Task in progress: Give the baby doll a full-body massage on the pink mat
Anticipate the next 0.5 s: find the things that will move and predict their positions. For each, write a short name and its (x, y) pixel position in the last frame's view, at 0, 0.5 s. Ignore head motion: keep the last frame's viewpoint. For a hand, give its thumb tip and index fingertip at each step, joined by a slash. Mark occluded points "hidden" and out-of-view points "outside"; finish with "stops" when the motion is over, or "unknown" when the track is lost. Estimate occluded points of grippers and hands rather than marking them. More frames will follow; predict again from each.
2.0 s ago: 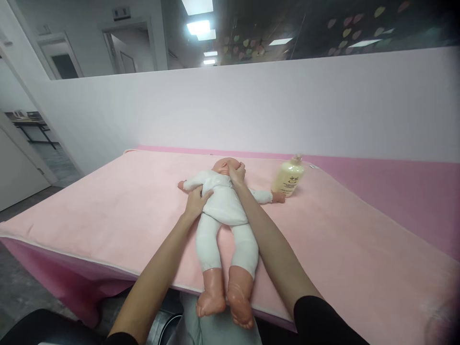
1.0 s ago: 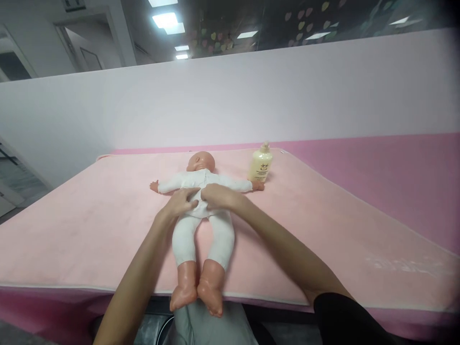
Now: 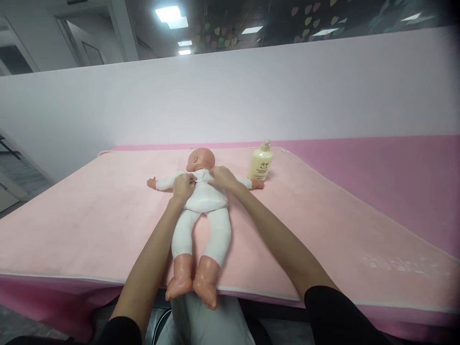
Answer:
left hand: (192, 182)/(198, 179) (196, 177)/(199, 169)

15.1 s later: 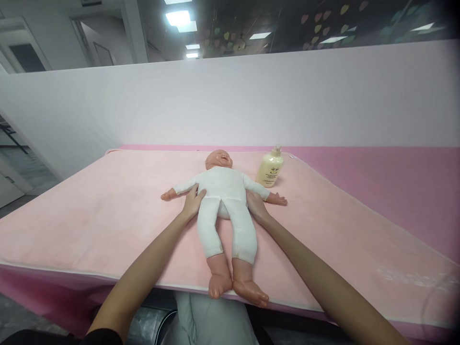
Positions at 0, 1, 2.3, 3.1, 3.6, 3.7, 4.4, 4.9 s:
baby doll with white cloth body: (224, 196) (223, 196) (223, 204) stops
left hand: (205, 189)/(205, 183) (205, 189)/(205, 183) (217, 157)/(220, 150) (216, 154)/(215, 148) (211, 156)/(215, 149) stops
right hand: (243, 188)/(238, 192) (243, 187)/(238, 193) (230, 151)/(226, 151) (220, 153)/(218, 149) stops

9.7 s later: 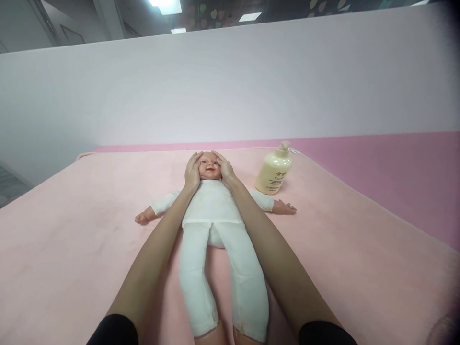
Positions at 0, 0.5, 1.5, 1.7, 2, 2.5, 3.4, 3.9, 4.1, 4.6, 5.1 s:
left hand: (198, 161)/(202, 153) (212, 174)/(203, 157) (201, 169)/(198, 159) (200, 168)/(198, 159) (210, 176)/(199, 159) (203, 171)/(199, 159) (206, 172)/(200, 159) (204, 170)/(193, 158) (208, 174)/(194, 159) (201, 169)/(197, 159) (208, 174)/(197, 159)
right hand: (215, 159)/(211, 152) (214, 165)/(221, 155) (216, 171)/(217, 160) (219, 168)/(217, 161) (211, 175)/(218, 159) (215, 171)/(217, 159) (214, 171)/(217, 158) (214, 171)/(217, 159) (211, 174)/(217, 158) (216, 169)/(217, 159) (212, 174)/(217, 159)

